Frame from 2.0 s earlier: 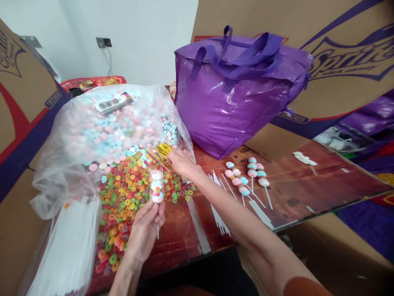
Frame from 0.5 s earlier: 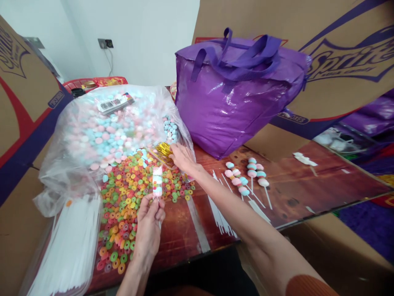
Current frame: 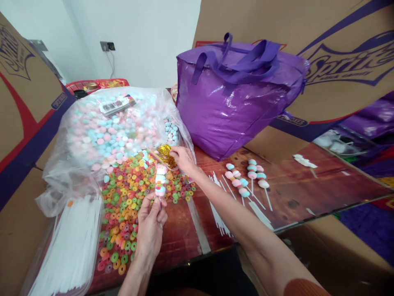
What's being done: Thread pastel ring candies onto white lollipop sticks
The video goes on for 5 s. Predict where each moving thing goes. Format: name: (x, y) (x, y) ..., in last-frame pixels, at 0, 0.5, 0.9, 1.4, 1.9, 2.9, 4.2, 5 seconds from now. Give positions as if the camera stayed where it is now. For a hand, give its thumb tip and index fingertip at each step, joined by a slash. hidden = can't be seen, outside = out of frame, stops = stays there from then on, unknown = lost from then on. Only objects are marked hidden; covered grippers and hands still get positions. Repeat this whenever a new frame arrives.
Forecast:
wrapped pastel candy skewer: (161, 183) (166, 178) (189, 181) (206, 195) (213, 198) (228, 210) hidden hidden
clear printed candy wrapper: hidden hidden hidden hidden hidden hidden (217, 196) (214, 206)
gold twist tie: (169, 154) (168, 189) (181, 196) (200, 212) (204, 211) (228, 220) hidden hidden
left hand: (161, 199)/(159, 197) (167, 192)/(162, 192) (189, 201)/(185, 199) (203, 212)/(192, 215) (211, 213)/(202, 207) (222, 210)/(226, 229) (216, 199)/(210, 194) (222, 204)/(210, 204)
right hand: (172, 153)/(169, 155) (175, 180)/(172, 184) (186, 198)/(191, 206) (205, 210)/(206, 217) (205, 207)/(206, 212) (242, 222)/(235, 225) (227, 199)/(222, 205) (239, 213)/(236, 228)

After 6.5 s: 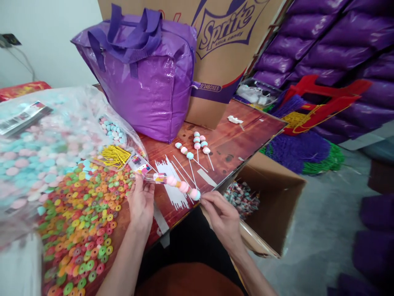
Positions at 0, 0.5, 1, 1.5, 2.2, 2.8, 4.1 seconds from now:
pastel candy skewer with pink middle: (183, 187) (176, 189) (168, 193) (160, 190) (151, 189) stops
clear printed candy wrapper: (151, 178) (154, 178) (152, 181) (153, 184) (147, 185) (147, 187) (148, 189)
left hand: (139, 173)/(140, 175) (148, 175)/(152, 176) (154, 179)/(154, 180) (156, 182)/(156, 181) (149, 183)/(148, 183) (148, 181)/(150, 186) (154, 187)/(157, 190)
right hand: (203, 199)/(199, 201) (196, 201)/(192, 205) (187, 205)/(182, 210) (179, 205)/(178, 214) (168, 208)/(168, 220) (173, 203)/(174, 214) (168, 205)/(164, 213)

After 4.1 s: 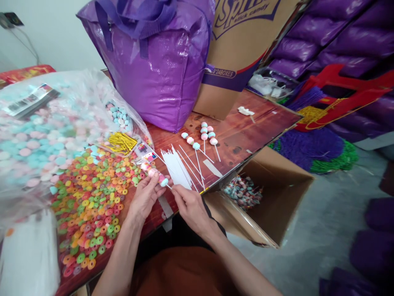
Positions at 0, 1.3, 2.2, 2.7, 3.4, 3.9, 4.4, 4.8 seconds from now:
pastel candy skewer with pink middle: (158, 177) (155, 174) (118, 175) (95, 174) (110, 171) (139, 167) (148, 174) (157, 170)
clear printed candy wrapper: (155, 174) (154, 173) (115, 173) (94, 172) (110, 168) (139, 164) (148, 170) (158, 167)
gold twist tie: hidden hidden hidden (124, 146) (113, 184) (132, 184) (146, 192) (152, 187)
left hand: (161, 172)/(163, 177) (161, 174)/(167, 179) (132, 186)/(137, 187) (103, 185)/(108, 190) (112, 184)/(111, 186) (136, 184)/(136, 188) (145, 190)/(145, 193) (153, 187)/(153, 183)
right hand: (174, 191)/(170, 198) (170, 187)/(164, 187) (135, 183)/(141, 201) (127, 148)/(128, 149) (118, 176)/(119, 180) (137, 184)/(144, 189) (148, 186)/(150, 190) (156, 184)/(153, 186)

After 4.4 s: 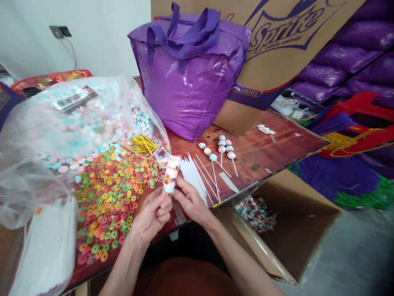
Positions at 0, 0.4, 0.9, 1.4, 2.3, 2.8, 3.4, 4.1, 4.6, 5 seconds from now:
pastel candy skewer with pink middle: (171, 177) (178, 174) (180, 172) hidden hidden hidden hidden hidden hidden hidden
pastel candy skewer with blue base: (207, 152) (207, 152) (207, 152) (207, 152) (207, 152) (207, 152) (207, 152) (207, 152) (207, 152) (200, 167)
clear printed candy wrapper: (172, 173) (179, 172) (180, 169) hidden hidden hidden hidden hidden hidden hidden
clear printed candy wrapper: hidden hidden hidden hidden (164, 157) (183, 172) (191, 184) (187, 182) (179, 179) (166, 175)
gold twist tie: (168, 194) (172, 191) (183, 195) hidden hidden hidden hidden hidden hidden hidden
left hand: (169, 191)/(166, 195) (174, 190)/(173, 187) (181, 188)/(175, 190) unknown
right hand: (170, 189)/(171, 193) (175, 188)/(172, 189) (185, 191)/(175, 191) (209, 192)/(206, 201) (252, 195)/(246, 193) (189, 173)/(190, 177) (198, 183)/(196, 185) (201, 182)/(206, 197) (224, 167)/(223, 170) (227, 183)/(222, 185)

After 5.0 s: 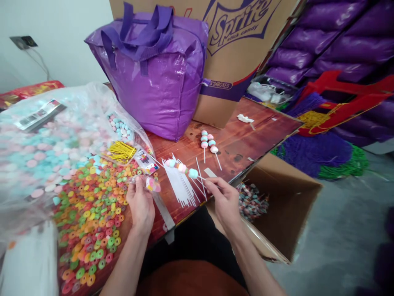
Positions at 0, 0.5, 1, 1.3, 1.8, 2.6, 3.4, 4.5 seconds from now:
pastel candy skewer with blue base: (182, 168) (179, 191) (168, 190) (165, 189) (151, 181) (83, 190) (107, 185) (142, 183)
clear printed candy wrapper: (147, 183) (145, 182) (154, 182) (159, 183) (151, 181) (85, 190) (108, 183) (143, 179)
gold twist tie: hidden hidden hidden hidden hidden hidden (121, 146) (141, 202)
left hand: (142, 173)/(141, 178) (139, 176)/(140, 180) (149, 177)/(148, 177) (164, 180)/(163, 182) (159, 186)/(163, 186) (95, 205)/(99, 211) (112, 197)/(114, 196) (138, 196)/(138, 201)
right hand: (208, 181)/(204, 183) (214, 204)/(210, 207) (196, 207)/(193, 210) (186, 207)/(183, 216) (173, 206)/(176, 219) (126, 169)/(125, 175) (121, 147)/(121, 141) (144, 198)/(149, 204)

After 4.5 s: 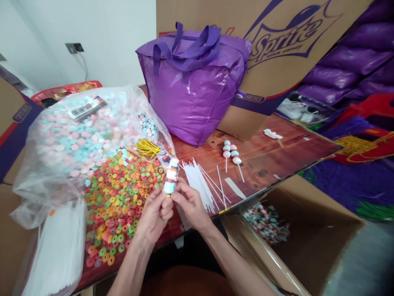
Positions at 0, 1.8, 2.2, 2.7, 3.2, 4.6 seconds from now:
pastel candy skewer with blue base: (171, 178) (192, 187) (239, 183) hidden hidden hidden
clear printed candy wrapper: (172, 175) (191, 184) (240, 180) hidden hidden hidden
clear printed candy wrapper: hidden hidden hidden (174, 162) (188, 183) (192, 183)
gold twist tie: (168, 196) (192, 195) (236, 204) hidden hidden hidden
left hand: (169, 189)/(165, 195) (189, 190)/(190, 199) (194, 177)/(192, 175) (176, 162)/(177, 163) (183, 184)/(186, 189) (185, 175)/(178, 176)
right hand: (171, 192)/(175, 199) (200, 194)/(197, 201) (238, 207)/(233, 208) (228, 196)/(222, 192) (193, 183)/(192, 188) (210, 178)/(214, 193)

